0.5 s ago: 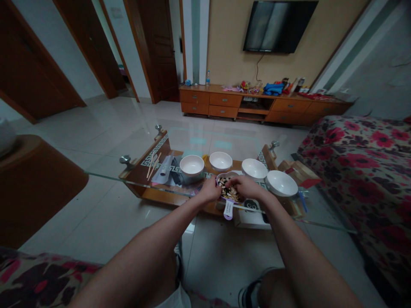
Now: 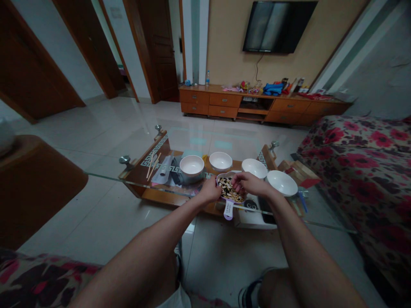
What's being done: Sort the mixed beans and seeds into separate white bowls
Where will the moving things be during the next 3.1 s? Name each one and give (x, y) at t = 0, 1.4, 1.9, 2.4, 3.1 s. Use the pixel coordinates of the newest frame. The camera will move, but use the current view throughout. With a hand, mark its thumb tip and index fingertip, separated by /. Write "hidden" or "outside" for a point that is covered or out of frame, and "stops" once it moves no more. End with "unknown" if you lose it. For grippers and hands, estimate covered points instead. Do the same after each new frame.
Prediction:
purple flower-shaped handled dish of mixed beans and seeds: (229, 189) (228, 189) (228, 188) (226, 184) (222, 181)
right hand: (240, 188)/(230, 186) (235, 185)/(227, 187) (233, 190)/(223, 189) (224, 188)/(221, 178) (223, 185)/(221, 179)

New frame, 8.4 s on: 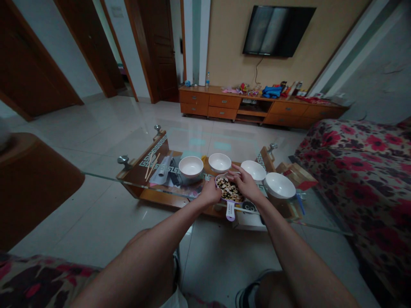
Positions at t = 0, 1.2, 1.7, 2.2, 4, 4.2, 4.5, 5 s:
blue tweezers: (300, 204) (300, 204) (300, 204) hidden (280, 177) (276, 175) (276, 175) (272, 174)
white bowl: (280, 186) (280, 186) (280, 186) (280, 186) (273, 188) (268, 183) (265, 181) (262, 180)
white bowl: (254, 170) (254, 170) (254, 170) (254, 170) (254, 170) (250, 168) (248, 165) (246, 163)
right hand: (232, 175)/(229, 164) (238, 191)/(231, 194) (246, 187)/(237, 187) unknown

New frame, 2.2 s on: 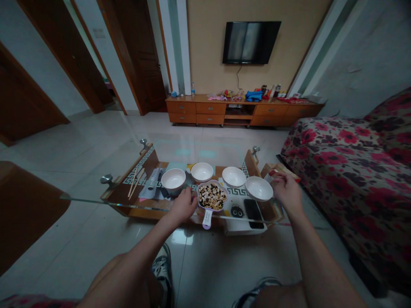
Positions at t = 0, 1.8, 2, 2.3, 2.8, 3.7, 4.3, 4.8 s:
blue tweezers: hidden (261, 186) (258, 184) (258, 185) (254, 184) (260, 184) (222, 194) (229, 198)
white bowl: (259, 188) (251, 193) (246, 189) (244, 187) (241, 186) stops
white bowl: (234, 177) (234, 177) (231, 174) (229, 172) stops
left hand: (196, 198)/(194, 192) (213, 203)/(213, 217) (215, 202)/(215, 215) (212, 199)/(214, 214) (209, 199)/(215, 212) (211, 210)/(211, 215) (205, 199)/(209, 215) (205, 203)/(209, 214)

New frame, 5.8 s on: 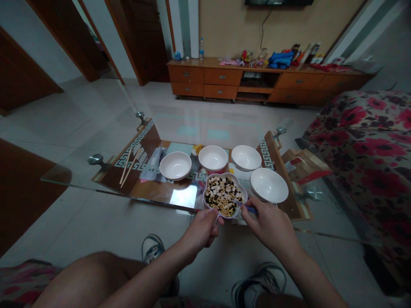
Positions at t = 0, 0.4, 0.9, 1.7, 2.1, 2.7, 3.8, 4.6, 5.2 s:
blue tweezers: (247, 207) (246, 207) (244, 208) (244, 207) (243, 207) (241, 208) (241, 207) (240, 206) (272, 189)
right hand: (243, 207)/(246, 210) (242, 207)/(246, 209) (241, 208)/(244, 209) (240, 207)/(243, 208) (240, 207)/(242, 208) (238, 207)/(241, 208) (238, 207)/(239, 208) (237, 206)/(236, 206) (268, 191)/(272, 190)

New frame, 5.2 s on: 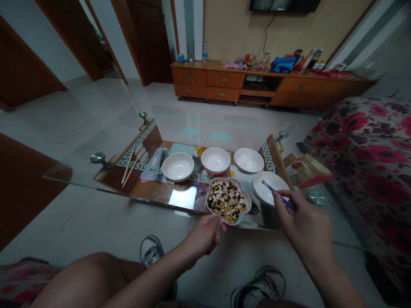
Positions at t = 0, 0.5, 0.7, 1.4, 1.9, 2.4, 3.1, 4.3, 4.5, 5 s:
blue tweezers: (277, 194) (268, 200) (257, 205) (249, 211) (249, 209) (254, 205) (265, 200) (249, 206) (249, 205) (274, 197)
right hand: (274, 196)/(277, 195) (265, 199)/(267, 199) (253, 205)/(255, 204) (245, 209)/(245, 207) (245, 209)/(244, 206) (251, 205)/(250, 202) (261, 200)/(263, 197) (248, 206)/(246, 204) (248, 206)/(246, 203) (273, 199)/(274, 197)

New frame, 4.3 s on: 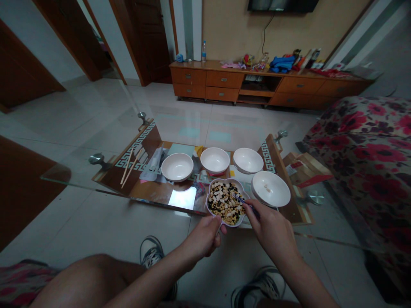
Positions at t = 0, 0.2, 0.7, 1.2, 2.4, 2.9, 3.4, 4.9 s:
blue tweezers: (248, 205) (248, 205) (273, 196) (264, 193) (249, 211) (251, 213) (248, 213) (271, 200)
right hand: (247, 206)/(245, 204) (247, 206)/(245, 202) (272, 199)/(273, 196) (264, 197)/(265, 196) (246, 211)/(247, 210) (247, 212)/(250, 213) (247, 213)/(249, 214) (268, 202)/(272, 201)

